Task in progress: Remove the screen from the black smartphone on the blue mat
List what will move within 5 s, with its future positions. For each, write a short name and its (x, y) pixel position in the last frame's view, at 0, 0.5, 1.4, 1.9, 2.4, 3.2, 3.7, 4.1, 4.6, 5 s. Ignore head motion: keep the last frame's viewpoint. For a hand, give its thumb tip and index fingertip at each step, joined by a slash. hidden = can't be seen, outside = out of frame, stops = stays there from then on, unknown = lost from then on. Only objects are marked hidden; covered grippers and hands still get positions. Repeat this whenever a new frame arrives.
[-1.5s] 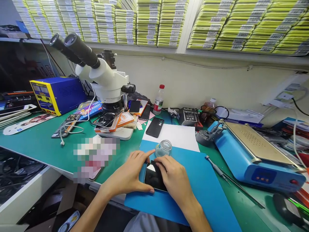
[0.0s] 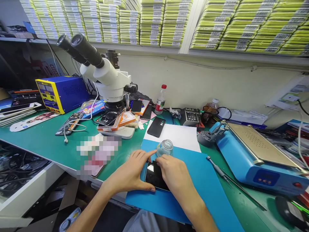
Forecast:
black smartphone with silver frame: (156, 177) (159, 177) (159, 178) (158, 178) (158, 179) (167, 180) (159, 172) (164, 170) (174, 182) (163, 182)
left hand: (155, 192)/(158, 151) (153, 193)/(158, 162) (154, 190)/(158, 162) (155, 190)/(158, 162) (154, 191)/(158, 162) (154, 188)/(161, 161) (149, 172)/(147, 145) (151, 152)/(154, 144) (184, 181)/(180, 172) (162, 201)/(161, 167)
right hand: (162, 161)/(156, 165) (161, 162)/(156, 159) (160, 162)/(156, 164) (162, 160)/(156, 166) (162, 160)/(157, 167) (190, 163)/(184, 165) (190, 166)/(181, 164) (192, 166)/(183, 165) (187, 165)/(182, 167) (186, 165)/(181, 166)

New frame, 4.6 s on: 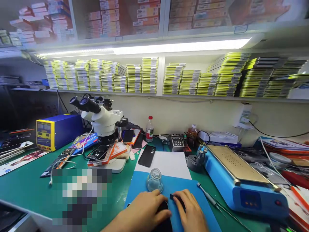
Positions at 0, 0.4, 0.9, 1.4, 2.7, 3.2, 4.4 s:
black smartphone with silver frame: (163, 218) (152, 222) (150, 222) (150, 223) (153, 231) (152, 226) (145, 222)
thin metal pry blade: (172, 197) (167, 194) (154, 202) (154, 203) hidden (159, 201) (172, 196)
left hand: (172, 214)/(169, 205) outside/(150, 202) outside/(149, 203) outside/(148, 204) unknown
right hand: (173, 194)/(171, 198) (171, 193)/(168, 196) (158, 199)/(155, 204) (159, 199)/(155, 206) (159, 205)/(155, 206) (163, 195)/(160, 201) outside/(158, 206)

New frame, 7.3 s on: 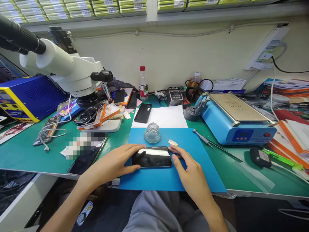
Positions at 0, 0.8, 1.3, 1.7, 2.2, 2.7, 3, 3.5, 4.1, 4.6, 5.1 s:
gray precision screwdriver: (203, 139) (203, 139) (203, 139) (203, 139) (200, 135) (202, 132) (205, 131) (181, 133) (170, 139) (169, 141) (167, 140)
left hand: (136, 164)/(145, 147) (137, 137)/(141, 137) (137, 140)/(139, 135) (130, 135)/(129, 126) (120, 133)/(120, 147) (124, 133)/(121, 147) (125, 134)/(123, 147) (127, 135)/(124, 147) stops
right hand: (173, 153)/(169, 146) (177, 152)/(173, 142) (177, 151)/(173, 142) (185, 152)/(178, 147) (200, 129)/(197, 135) (197, 130)/(196, 128) (198, 130)/(203, 120) (179, 132)/(186, 121) (167, 142)/(169, 129) (165, 142)/(167, 129) (165, 143)/(165, 129)

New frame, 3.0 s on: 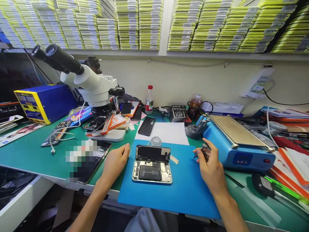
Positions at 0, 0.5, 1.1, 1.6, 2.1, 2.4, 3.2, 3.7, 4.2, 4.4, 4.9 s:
gray precision screwdriver: (204, 150) (182, 150) (171, 155) (170, 156) (169, 156) (171, 156) (166, 151) stops
right hand: (198, 149)/(202, 139) (180, 149)/(187, 139) (168, 157)/(171, 145) (167, 157)/(169, 144) (166, 158)/(167, 145) (168, 158)/(170, 144) (163, 155)/(165, 141) stops

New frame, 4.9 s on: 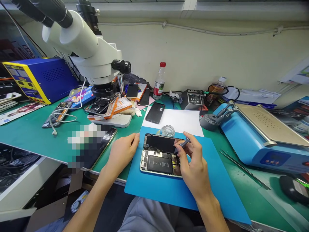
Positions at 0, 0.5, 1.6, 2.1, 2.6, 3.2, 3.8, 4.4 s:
gray precision screwdriver: (182, 144) (183, 144) (184, 151) (183, 151) (181, 152) (182, 152) (184, 150) (191, 153)
left hand: (139, 134)/(135, 147) (139, 135)/(135, 147) (138, 135)/(134, 147) (138, 134)/(135, 147) (138, 134)/(135, 147) (138, 135)/(135, 147) (134, 132)/(130, 144) (171, 165)/(172, 165)
right hand: (178, 147)/(183, 133) (178, 147)/(183, 132) (179, 153)/(184, 137) (179, 154)/(184, 138) (177, 155)/(180, 141) (181, 158)/(181, 142) (184, 156)/(185, 138) (188, 156)/(196, 140)

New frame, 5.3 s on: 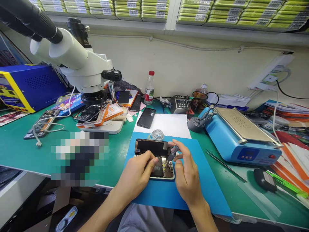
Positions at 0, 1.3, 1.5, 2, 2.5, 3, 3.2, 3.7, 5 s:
gray precision screwdriver: (172, 153) (171, 148) (170, 148) (168, 147) (169, 149) (174, 151) (177, 149) (174, 148) (174, 148)
left hand: (156, 158)/(154, 168) (157, 162)/(160, 165) stops
right hand: (175, 157)/(173, 141) (168, 151)/(173, 136) (167, 150)/(172, 135) (165, 149)/(165, 136) (167, 152)/(170, 137) (172, 154)/(178, 139) (174, 151)/(180, 137) (172, 150)/(176, 136) (171, 149)/(175, 136)

